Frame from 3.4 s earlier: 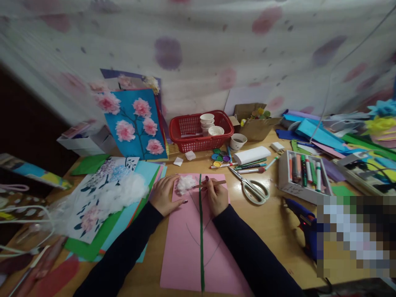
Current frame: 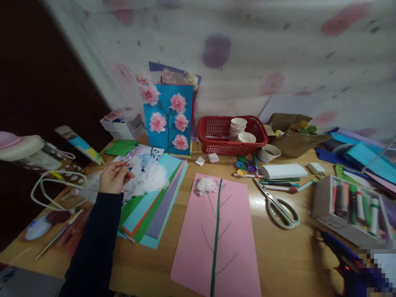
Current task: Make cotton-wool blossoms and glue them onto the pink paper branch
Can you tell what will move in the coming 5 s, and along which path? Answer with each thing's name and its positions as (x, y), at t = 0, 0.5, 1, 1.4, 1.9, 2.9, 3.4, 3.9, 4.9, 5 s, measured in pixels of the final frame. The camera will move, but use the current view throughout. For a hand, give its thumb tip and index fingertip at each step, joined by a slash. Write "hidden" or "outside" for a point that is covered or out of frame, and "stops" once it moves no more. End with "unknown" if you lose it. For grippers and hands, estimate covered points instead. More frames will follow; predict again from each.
wooden pencil: hidden hidden (298, 229) (250, 203) (255, 205) (251, 209) (255, 207) (249, 210) (235, 191) (237, 192)
small white cotton piece: (128, 168) (137, 170) (213, 180) (226, 193) (228, 193) (225, 194) (220, 190) (213, 185) stops
left hand: (129, 165)/(125, 165) (138, 168)/(134, 168) (214, 178)/(204, 177) (231, 190)/(221, 190) (227, 197)/(223, 192) (225, 200)/(221, 188) (227, 197)/(222, 185) (220, 194)/(214, 182) (212, 194)/(213, 179) (211, 191)/(212, 177)

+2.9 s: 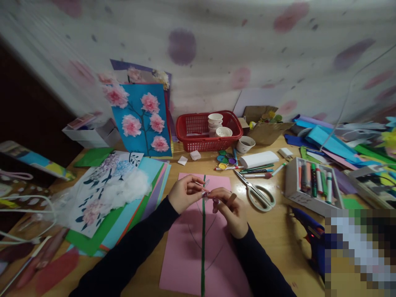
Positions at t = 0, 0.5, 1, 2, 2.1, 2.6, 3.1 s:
wooden pencil: (230, 201) (233, 198) (228, 202) (217, 186) (218, 186) (221, 189) (218, 189)
small white cotton piece: (206, 191) (201, 187) (194, 183) (196, 182) (196, 182) (200, 183) (202, 182)
left hand: (206, 196)/(203, 185) (207, 193)/(203, 182) (201, 191)/(195, 180) (196, 191)/(196, 177) (195, 189)/(195, 175) (193, 187)/(195, 168) (194, 187)/(199, 166)
right hand: (216, 199)/(209, 199) (221, 195)/(212, 195) (222, 194)/(206, 194) (216, 178)/(208, 186) (218, 178)/(209, 186) (221, 181)/(211, 188) (214, 183)/(207, 191)

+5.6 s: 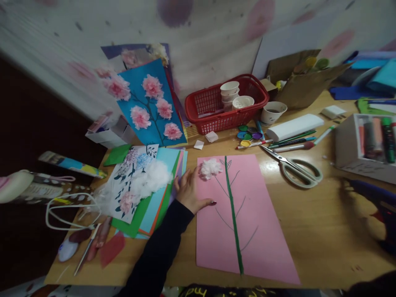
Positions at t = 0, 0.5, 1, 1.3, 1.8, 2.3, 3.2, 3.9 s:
wooden pencil: hidden hidden hidden (250, 161) (249, 164) (254, 165) (253, 179) (248, 183)
small white cotton piece: hidden hidden hidden hidden (154, 172) (167, 170) (223, 196) (226, 195)
left hand: (213, 202)/(199, 167) (213, 203)/(198, 168) (204, 194)/(200, 172) (172, 182)/(175, 183) (154, 175)/(152, 173) (169, 175)/(162, 168) (227, 186)/(219, 180) (233, 196)/(223, 182)

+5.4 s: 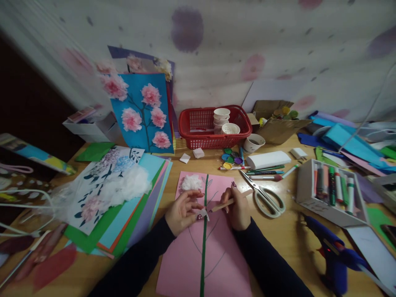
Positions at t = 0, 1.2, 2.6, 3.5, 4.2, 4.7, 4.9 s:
wooden pencil: (230, 201) (219, 209) (217, 189) (220, 189) (220, 192) (220, 189) (216, 191)
small white cotton piece: (204, 214) (201, 220) (193, 189) (202, 186) (202, 184) hidden hidden
left hand: (205, 218)/(199, 195) (205, 222)/(201, 200) (195, 197)/(191, 180) (198, 191)/(201, 173) (197, 186)/(200, 169) (186, 212)/(183, 183) (185, 214)/(182, 184)
right hand: (232, 183)/(225, 204) (225, 187)/(217, 207) (217, 179)/(210, 188) (218, 179)/(211, 189) (218, 183)/(211, 192) (217, 182)/(211, 192) (215, 181)/(210, 191)

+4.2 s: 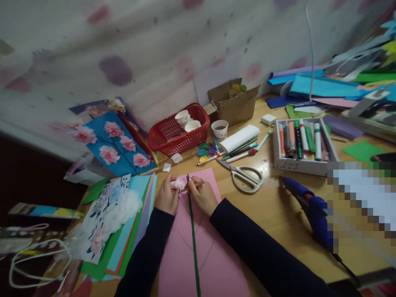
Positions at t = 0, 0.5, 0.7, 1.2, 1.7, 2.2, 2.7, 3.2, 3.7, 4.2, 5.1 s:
wooden pencil: (194, 186) (193, 184) (191, 187) (181, 183) (188, 186) (188, 184) (189, 187) (222, 222) hidden hidden hidden
blue hot glue gun: (311, 206) (311, 206) (311, 206) (311, 206) (311, 206) (311, 206) (311, 206) (311, 206) (312, 201) (318, 202) (185, 206)
left hand: (177, 189)/(173, 172) (176, 216)/(164, 190) (177, 218)/(165, 192) (179, 218)/(165, 192) (179, 219)/(165, 192) (181, 218)/(165, 193) (180, 217)/(159, 192) (179, 217)/(165, 195) (180, 218)/(160, 193) (179, 227)/(171, 205) (178, 219)/(165, 190)
right hand: (189, 179)/(187, 189) (188, 179)/(187, 189) (186, 178)/(186, 189) (177, 177)/(180, 186) (189, 171)/(189, 183) (183, 176)/(185, 187) (182, 180)/(183, 190) (212, 212)/(221, 225) (299, 218)/(328, 223) (288, 204)/(303, 203) (178, 210)/(186, 213)

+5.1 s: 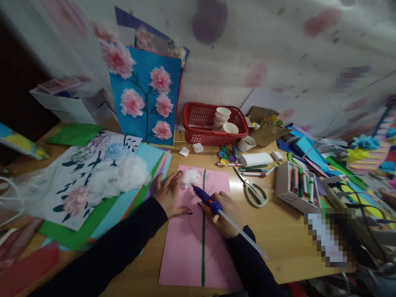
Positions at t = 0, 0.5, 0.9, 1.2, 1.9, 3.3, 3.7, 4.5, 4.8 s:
wooden pencil: hidden (213, 219) (215, 221) (214, 221) (214, 223) hidden hidden hidden (321, 263)
blue hot glue gun: (209, 200) (207, 199) (210, 198) (211, 197) (213, 197) (279, 206) (287, 213) (315, 230) (315, 230)
left hand: (190, 208)/(185, 175) (189, 209)/(185, 175) (188, 208)/(185, 175) (189, 208)/(185, 175) (189, 208)/(185, 175) (184, 203)/(184, 175) (183, 203)/(184, 175) (188, 206)/(186, 176) (189, 209)/(184, 176)
right hand: (204, 202)/(211, 208) (201, 202)/(208, 206) (203, 202)/(210, 206) (203, 203)/(210, 207) (208, 201)/(211, 207) (262, 201)/(261, 207) (280, 210)/(271, 211) unknown

